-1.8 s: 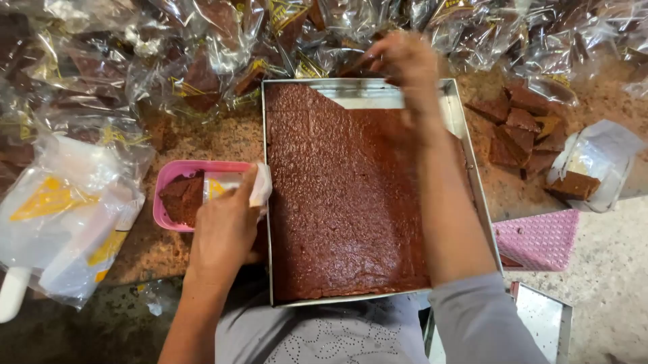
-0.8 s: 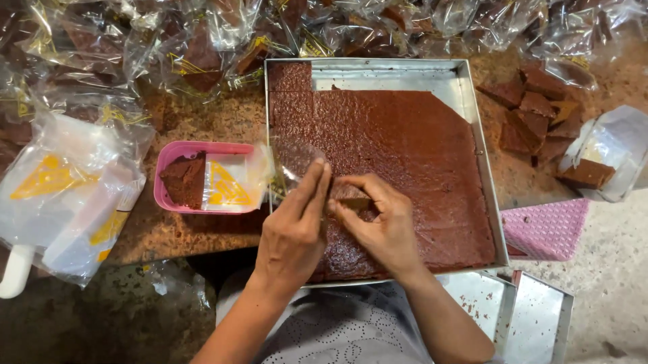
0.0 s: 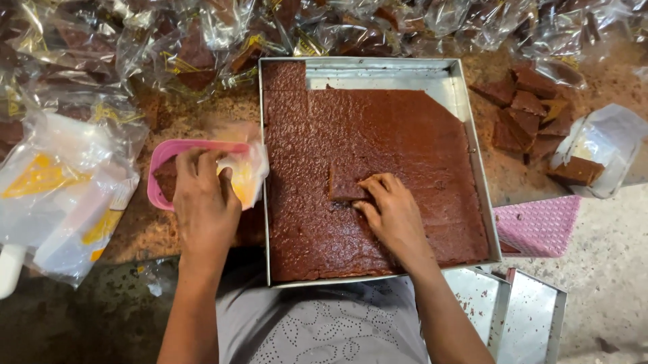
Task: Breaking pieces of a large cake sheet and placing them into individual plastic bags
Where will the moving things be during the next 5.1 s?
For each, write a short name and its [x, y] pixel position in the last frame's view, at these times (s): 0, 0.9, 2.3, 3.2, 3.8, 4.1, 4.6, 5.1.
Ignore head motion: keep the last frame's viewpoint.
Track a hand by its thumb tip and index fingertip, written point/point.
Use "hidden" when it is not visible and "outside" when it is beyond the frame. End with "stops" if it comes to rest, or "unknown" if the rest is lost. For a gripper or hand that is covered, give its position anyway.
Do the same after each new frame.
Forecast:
brown cake piece: [347, 184] [347, 185] [349, 191] [355, 17] hidden hidden hidden hidden
brown cake piece: hidden hidden hidden hidden [289, 71] [355, 138] [347, 191] [312, 195]
clear plastic bag with yellow logo: [233, 144] [228, 136] [295, 154] [364, 20] hidden hidden hidden hidden
clear plastic bag with yellow logo: hidden hidden hidden hidden hidden hidden [281, 172] [309, 194]
left hand: [225, 175]/[219, 160] [247, 115]/[244, 146] [329, 201]/[344, 166] [248, 176]/[252, 141] [238, 190]/[250, 159] [240, 194]/[251, 187] [318, 219]/[325, 172] [342, 231]/[370, 198]
right hand: [359, 206]/[360, 189] [358, 204]/[358, 187] [357, 194]/[361, 185] [437, 52]/[412, 31] [294, 73]/[300, 72] [340, 165]/[359, 128] [337, 195]/[357, 183] [329, 204]/[333, 217]

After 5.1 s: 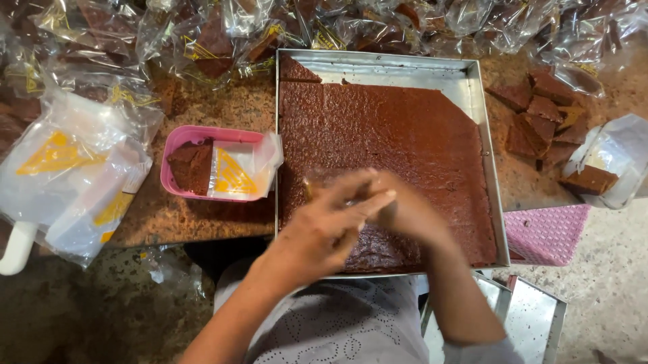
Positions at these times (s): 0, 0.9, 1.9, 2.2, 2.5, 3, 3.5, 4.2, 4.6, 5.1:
brown cake piece: [295, 71] [331, 132] [383, 186] [378, 223] hidden hidden hidden hidden hidden hidden
brown cake piece: hidden hidden hidden hidden hidden [435, 98] [429, 104] [429, 159] stops
brown cake piece: hidden hidden hidden hidden hidden [472, 117] [464, 135] [456, 187] stops
brown cake piece: hidden hidden hidden hidden hidden hidden hidden [427, 92] [405, 168] [384, 191]
clear plastic bag with yellow logo: hidden hidden [370, 170] [374, 213] [642, 38] hidden hidden hidden hidden hidden
clear plastic bag with yellow logo: hidden hidden hidden hidden hidden hidden hidden hidden [307, 130] [362, 161]
left hand: [358, 226]/[390, 193] [246, 174]/[255, 165] [367, 238]/[399, 196] [348, 218]/[371, 185] [258, 179]/[263, 143] [239, 185]/[261, 166] [250, 176]/[244, 175] [253, 190]/[253, 182] [319, 196]/[326, 148] [388, 220]/[416, 175]
right hand: [344, 199]/[347, 212] [334, 138]/[332, 124] [356, 228]/[370, 201] [381, 242]/[373, 243] outside [455, 133]/[473, 124] [446, 157]/[458, 119] [427, 107]/[435, 87] [422, 173]/[415, 141] [375, 211]/[370, 195]

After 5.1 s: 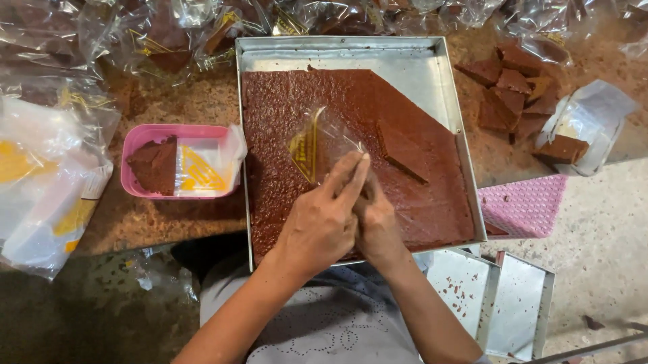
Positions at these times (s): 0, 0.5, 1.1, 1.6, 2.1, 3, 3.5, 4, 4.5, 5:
brown cake piece: [392, 142] [392, 142] [424, 129] [437, 135] [434, 143] [464, 149] [485, 153] stops
brown cake piece: [411, 165] [411, 165] [411, 165] [398, 180] [451, 142] [486, 155] [505, 162] stops
brown cake piece: hidden hidden hidden hidden hidden hidden [352, 79] [363, 161] [356, 198] [353, 187]
clear plastic bag with yellow logo: hidden hidden hidden hidden hidden hidden hidden [240, 122] [288, 150] [309, 156]
left hand: [350, 207]/[373, 158] [236, 167]/[221, 134] [219, 168]/[204, 167] [226, 174]/[231, 163] [226, 178]/[231, 163] [223, 174]/[231, 156] [227, 173]/[234, 154] [268, 182]/[270, 139] [331, 206]/[327, 154] [367, 217]/[379, 197]
right hand: [342, 198]/[336, 183] [478, 85]/[465, 63] [423, 154]/[430, 135] [398, 197]/[403, 173] [431, 160]/[447, 135] [493, 109]/[495, 99] [347, 87]/[358, 86] [366, 181]/[378, 154] [339, 214]/[380, 192] [352, 225]/[349, 207]

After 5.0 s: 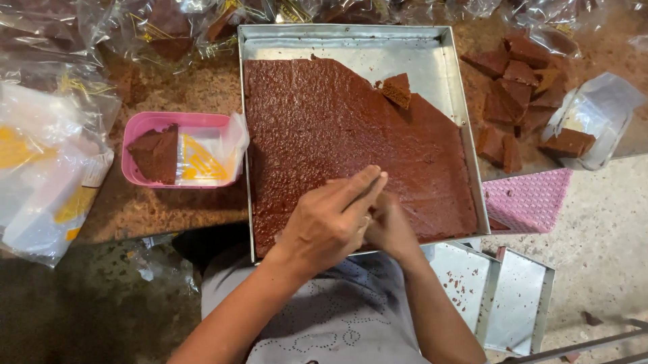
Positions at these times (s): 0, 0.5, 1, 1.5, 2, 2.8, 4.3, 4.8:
brown cake piece: [355, 177] [353, 169] [334, 165] [342, 183] [326, 170] hidden hidden hidden
brown cake piece: [396, 90] [396, 90] [396, 90] [396, 90] [396, 90] [396, 90] [363, 165] [316, 139]
clear plastic bag with yellow logo: [311, 145] [328, 150] [327, 165] [334, 179] [326, 180] [530, 7] hidden hidden
clear plastic bag with yellow logo: hidden hidden hidden hidden hidden hidden [327, 150] [298, 107]
left hand: [370, 207]/[382, 187] [333, 188]/[344, 162] [371, 202]/[380, 197] [331, 179]/[302, 142] [366, 208]/[348, 175] [205, 158]/[209, 137] [328, 190]/[339, 159] [337, 175]/[349, 133]
right hand: [354, 217]/[350, 199] [361, 190]/[363, 185] [353, 210]/[357, 189] [363, 201]/[362, 190] [336, 215]/[336, 199] [561, 15]/outside [344, 156]/[355, 138] [345, 172]/[345, 165]

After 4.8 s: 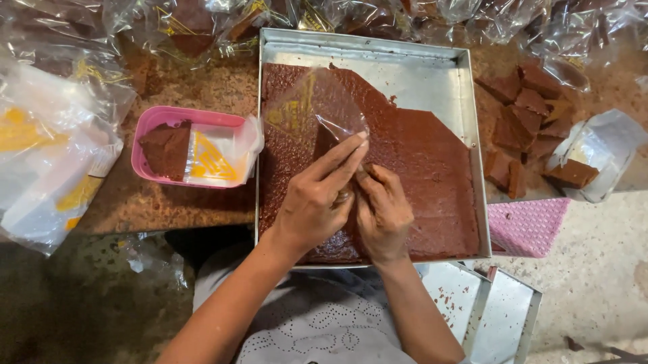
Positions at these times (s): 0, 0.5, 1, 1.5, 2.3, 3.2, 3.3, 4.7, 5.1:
brown cake piece: [332, 147] [356, 163] hidden hidden hidden hidden hidden hidden hidden
brown cake piece: hidden hidden hidden [368, 84] [363, 171] [339, 199] [365, 170] hidden hidden
brown cake piece: hidden hidden hidden hidden hidden hidden hidden [337, 186] [327, 163]
clear plastic bag with yellow logo: [319, 113] [352, 138] hidden hidden hidden hidden hidden hidden hidden
clear plastic bag with yellow logo: hidden hidden hidden hidden [296, 138] [345, 207] [373, 172] hidden hidden
clear plastic bag with yellow logo: hidden hidden hidden hidden hidden hidden hidden [284, 132] [318, 130]
left hand: [353, 185]/[372, 146] [361, 204]/[393, 189] [249, 152]/[230, 118] [238, 149]/[235, 152] [332, 193]/[349, 156] outside/[339, 354] [321, 314]/[329, 299] [303, 187]/[314, 143] [341, 184]/[350, 153]
right hand: [358, 182]/[359, 175] [345, 193]/[360, 175] [511, 16]/outside [361, 96]/[376, 79] [344, 170]/[363, 146] [353, 197]/[330, 178] [374, 154]/[354, 146] [330, 199]/[338, 174] [328, 191]/[329, 184]

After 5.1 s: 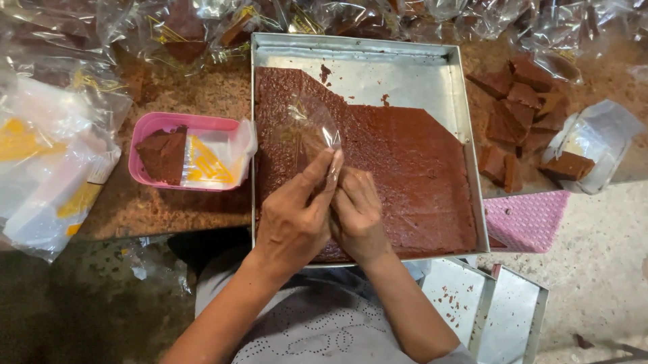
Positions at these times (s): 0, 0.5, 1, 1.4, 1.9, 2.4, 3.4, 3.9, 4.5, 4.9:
brown cake piece: [318, 162] [336, 169] hidden hidden hidden hidden hidden hidden hidden hidden
brown cake piece: hidden hidden [328, 83] [331, 96] [336, 175] outside hidden hidden hidden hidden
brown cake piece: hidden hidden hidden hidden hidden hidden [282, 76] [314, 169] [318, 137] hidden
clear plastic bag with yellow logo: [309, 129] [327, 150] hidden hidden hidden hidden hidden hidden hidden hidden
clear plastic bag with yellow logo: hidden hidden hidden hidden [281, 128] [371, 3] hidden hidden hidden hidden
clear plastic bag with yellow logo: hidden hidden hidden hidden hidden hidden hidden [244, 118] [316, 136] hidden
left hand: [331, 181]/[339, 151] [342, 224]/[370, 191] [228, 150]/[228, 148] [216, 159]/[227, 155] [306, 185]/[316, 146] [234, 157]/[229, 108] [237, 169]/[237, 168] [268, 175]/[270, 131] [332, 189]/[351, 152] [240, 142]/[226, 118]
right hand: [320, 189]/[322, 182] [333, 206]/[336, 189] [312, 77]/[325, 89] [337, 114]/[340, 92] [319, 184]/[325, 156] outside [283, 89]/[291, 70] [340, 175]/[333, 142] [320, 175]/[300, 158] [434, 26]/outside

